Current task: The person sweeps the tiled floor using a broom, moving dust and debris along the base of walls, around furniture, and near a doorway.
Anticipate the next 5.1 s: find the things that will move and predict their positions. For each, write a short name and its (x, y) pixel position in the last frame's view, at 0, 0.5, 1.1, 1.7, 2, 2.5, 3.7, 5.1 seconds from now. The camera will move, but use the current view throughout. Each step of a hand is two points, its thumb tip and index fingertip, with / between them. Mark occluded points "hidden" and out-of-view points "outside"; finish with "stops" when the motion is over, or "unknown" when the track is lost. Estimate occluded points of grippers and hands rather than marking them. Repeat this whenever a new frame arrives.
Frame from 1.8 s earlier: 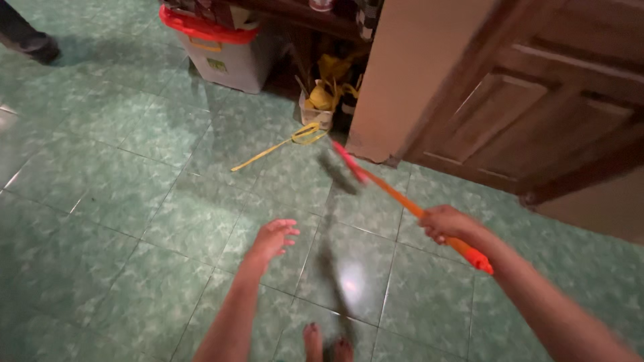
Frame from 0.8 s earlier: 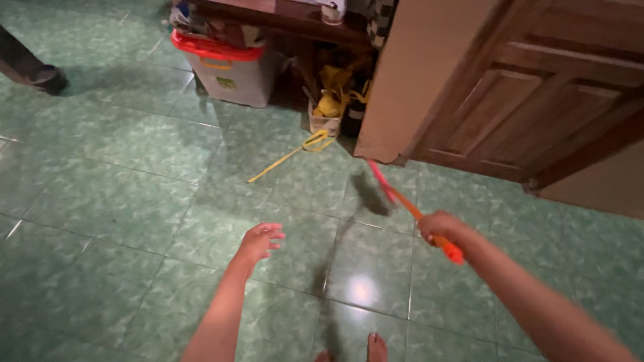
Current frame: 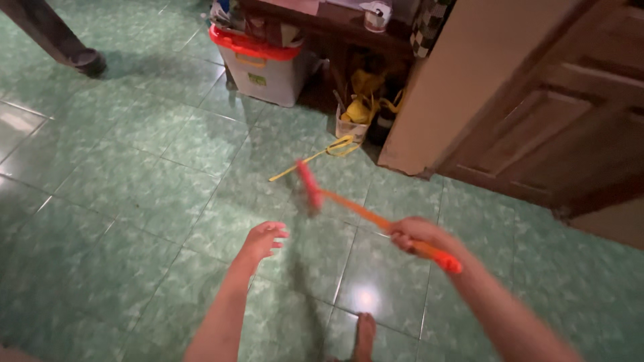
orange-handled broom with pink head: (370, 216) (392, 206) (356, 152) (307, 139) (330, 151) (272, 161) (190, 179) outside
long yellow strap: (325, 151) (325, 151) (299, 106) (286, 93) stops
left hand: (278, 232)/(283, 228) (297, 212)/(301, 208) (271, 194)/(275, 191) (254, 203)/(258, 199) (243, 209)/(247, 205) (226, 222)/(232, 215) (157, 279)/(160, 271) outside
right hand: (391, 230)/(401, 235) (382, 224)/(385, 224) (371, 171)/(376, 171) (330, 141)/(319, 146) (347, 165)/(348, 166) (298, 158)/(289, 165) (217, 183)/(213, 185) outside

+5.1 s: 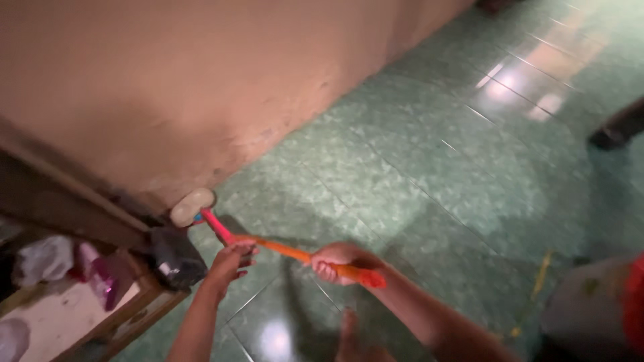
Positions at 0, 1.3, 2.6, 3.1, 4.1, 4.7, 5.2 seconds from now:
orange-handled broom with pink head: (290, 252) (346, 134) (390, 84) (397, 92) (422, 87) (435, 125) (439, 153)
left hand: (245, 246)/(253, 245) (319, 138)/(322, 141) (349, 85)/(344, 85) (352, 80)/(349, 82) (364, 85)/(363, 88) (394, 97)/(397, 100) (407, 107)/(411, 110)
right hand: (312, 263)/(313, 265) (370, 135)/(369, 142) (399, 89)/(399, 93) (409, 95)/(411, 97) (445, 87)/(431, 95) (425, 138)/(425, 140) (461, 162)/(453, 165)

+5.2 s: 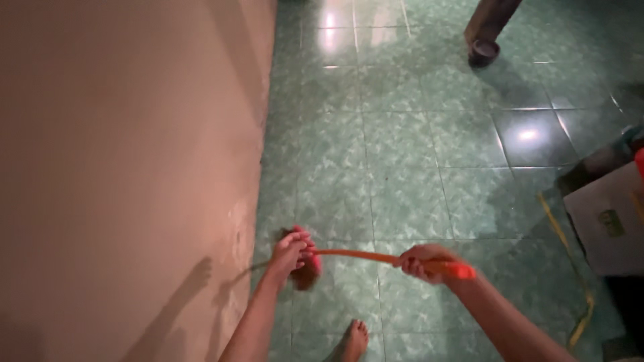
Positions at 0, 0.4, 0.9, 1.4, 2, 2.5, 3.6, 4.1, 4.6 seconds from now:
orange-handled broom with pink head: (374, 257) (392, 218) (409, 252) (462, 262) outside (441, 287) (492, 280) outside (559, 349)
long yellow strap: (582, 284) (582, 284) (582, 284) (582, 284) (582, 284) (582, 284) (582, 284) (582, 284) outside
left hand: (303, 243)/(309, 236) (319, 236)/(323, 230) (354, 220)/(358, 215) (401, 233)/(406, 232) (478, 327)/(481, 326) (421, 252)/(421, 259) (480, 260)/(481, 263) (536, 294)/(536, 294) (548, 277)/(548, 281)
right hand: (405, 256)/(399, 262) (398, 242)/(401, 246) (424, 261)/(421, 268) (472, 302)/(466, 296) outside (433, 293)/(433, 293) (479, 300)/(478, 301) outside (529, 347)/(526, 351)

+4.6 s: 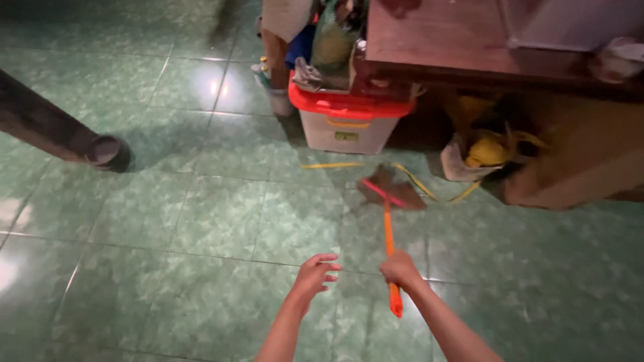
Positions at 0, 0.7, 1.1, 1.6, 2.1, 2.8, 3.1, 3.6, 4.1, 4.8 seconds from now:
orange-handled broom with pink head: (389, 241) (331, 223) (380, 231) (327, 244) (381, 278) (381, 289) (326, 324) (293, 275) (328, 214) (199, 151)
long yellow strap: (401, 168) (372, 158) stops
left hand: (332, 266)/(335, 258) (263, 249)/(270, 241) (260, 248)/(267, 240) (237, 302)/(244, 292) (267, 336)/(272, 321) outside/(227, 356) outside/(209, 361) (186, 343)/(197, 329) (194, 257)/(200, 248) (146, 202)/(147, 197)
right hand: (387, 268)/(390, 270) (354, 255)/(350, 252) (370, 257)/(370, 258) (358, 264)/(346, 263) (365, 318)/(364, 314) (388, 322)/(389, 318) (319, 343)/(323, 343) (321, 292)/(310, 290) (325, 238)/(330, 242) (228, 157)/(222, 163)

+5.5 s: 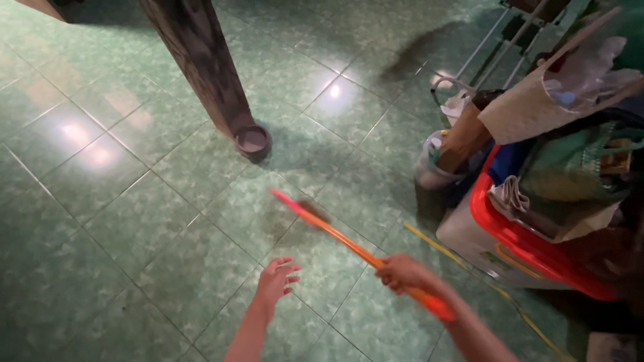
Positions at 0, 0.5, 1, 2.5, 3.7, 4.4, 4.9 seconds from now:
orange-handled broom with pink head: (358, 250) (376, 200) (275, 220) (349, 251) outside outside (172, 321)
left hand: (290, 267)/(292, 259) (259, 254)/(264, 245) (228, 265)/(233, 256) (254, 282)/(253, 270) outside outside outside
right hand: (378, 275)/(379, 275) (373, 226)/(377, 229) (299, 243)/(305, 247) (344, 261)/(345, 261) outside outside (190, 304)/(199, 298)

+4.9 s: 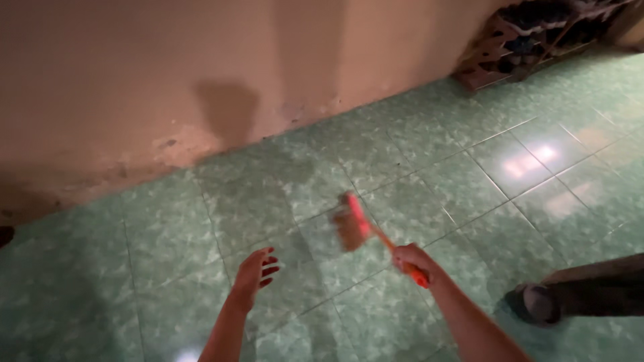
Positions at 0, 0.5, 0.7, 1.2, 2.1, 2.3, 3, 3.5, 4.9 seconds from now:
orange-handled broom with pink head: (384, 240) (370, 240) (353, 260) (404, 231) (374, 172) (358, 164) (358, 134) (305, 139) (359, 145)
left hand: (263, 252)/(273, 250) (301, 255)/(307, 255) (307, 258)/(314, 258) (293, 247)/(301, 244) (234, 196)/(249, 193) (236, 186)/(250, 182) (275, 155)/(281, 158) (260, 142)/(267, 145) (269, 139)/(274, 142)
right hand: (394, 255)/(396, 262) (393, 255)/(389, 261) (375, 265)/(384, 267) (401, 252)/(406, 257) (370, 189)/(372, 194) (361, 184)/(362, 187) (365, 144)/(363, 150) (324, 145)/(332, 148) (368, 162)/(367, 160)

